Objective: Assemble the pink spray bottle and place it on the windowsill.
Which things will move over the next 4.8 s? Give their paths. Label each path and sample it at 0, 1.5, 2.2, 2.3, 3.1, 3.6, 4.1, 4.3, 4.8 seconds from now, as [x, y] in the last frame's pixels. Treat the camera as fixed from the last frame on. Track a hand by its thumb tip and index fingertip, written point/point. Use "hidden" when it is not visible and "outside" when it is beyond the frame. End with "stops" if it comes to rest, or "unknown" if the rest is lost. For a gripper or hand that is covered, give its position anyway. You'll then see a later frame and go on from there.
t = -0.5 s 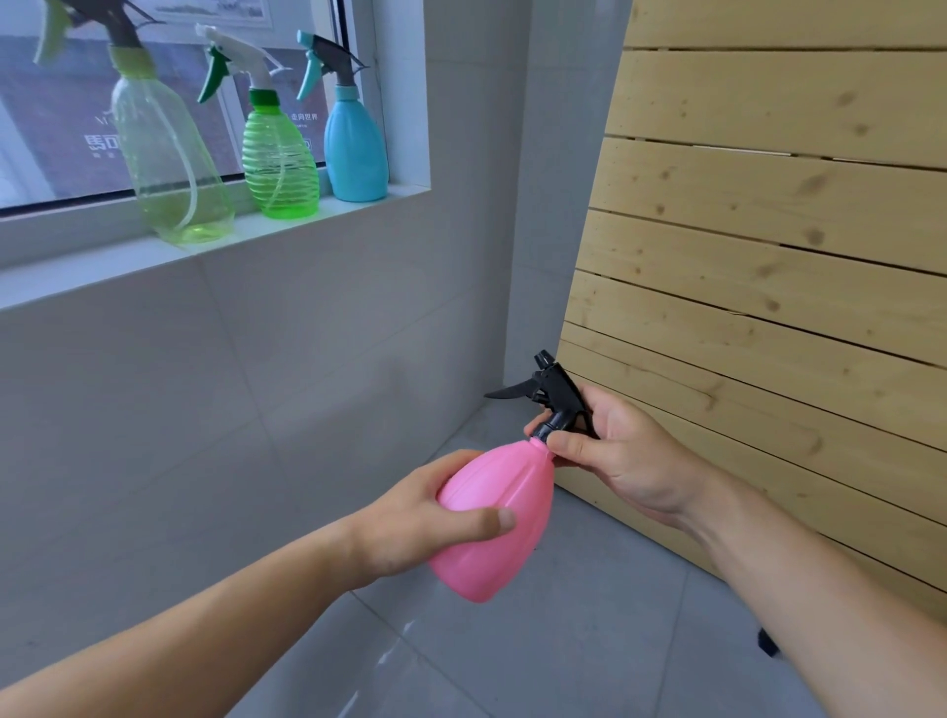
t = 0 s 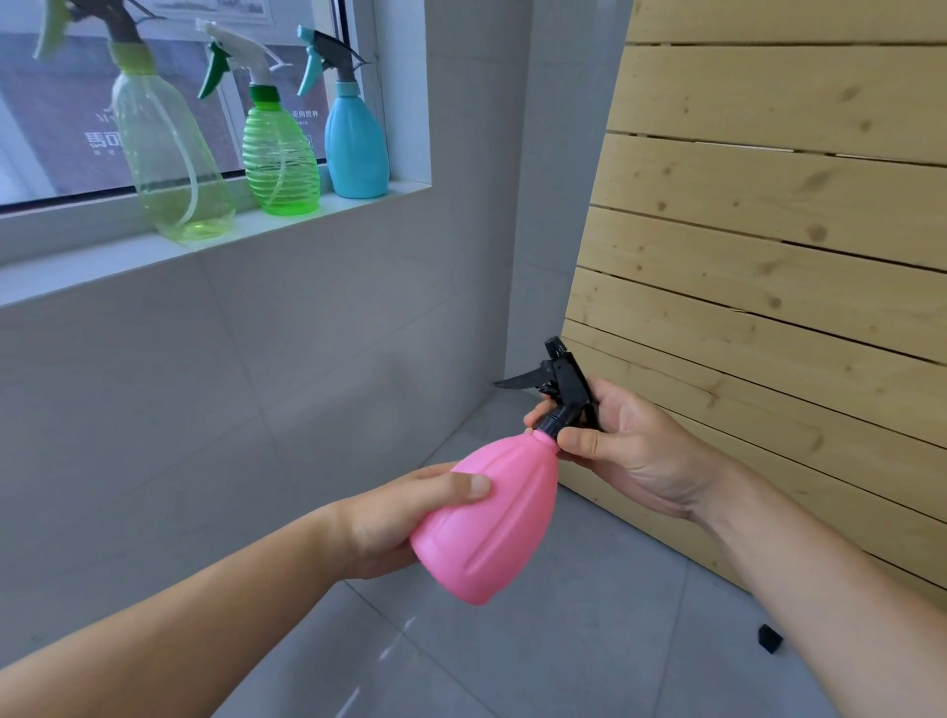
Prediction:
pink bottle body: [491, 515] [507, 522] [510, 510] [514, 512] [521, 513] [502, 521] [493, 522] [466, 470] [231, 284]
black trigger spray head: [564, 382] [574, 388] [556, 390] [551, 389] [541, 379] [533, 380] [526, 384] [477, 331] [176, 99]
left hand: [505, 505]/[523, 482] [521, 505]/[536, 472] [540, 528]/[519, 454] [526, 505]/[524, 467] [556, 524]/[519, 472] [532, 501]/[521, 475] [525, 502]/[514, 473] [485, 429]/[478, 420] [207, 264]/[211, 250]
right hand: [559, 438]/[537, 397] [565, 433]/[543, 406] [542, 417]/[537, 420] [541, 414]/[533, 418] [545, 398]/[536, 403] [535, 406]/[525, 410] [530, 410]/[519, 414] [503, 405]/[500, 396] [215, 282]/[249, 230]

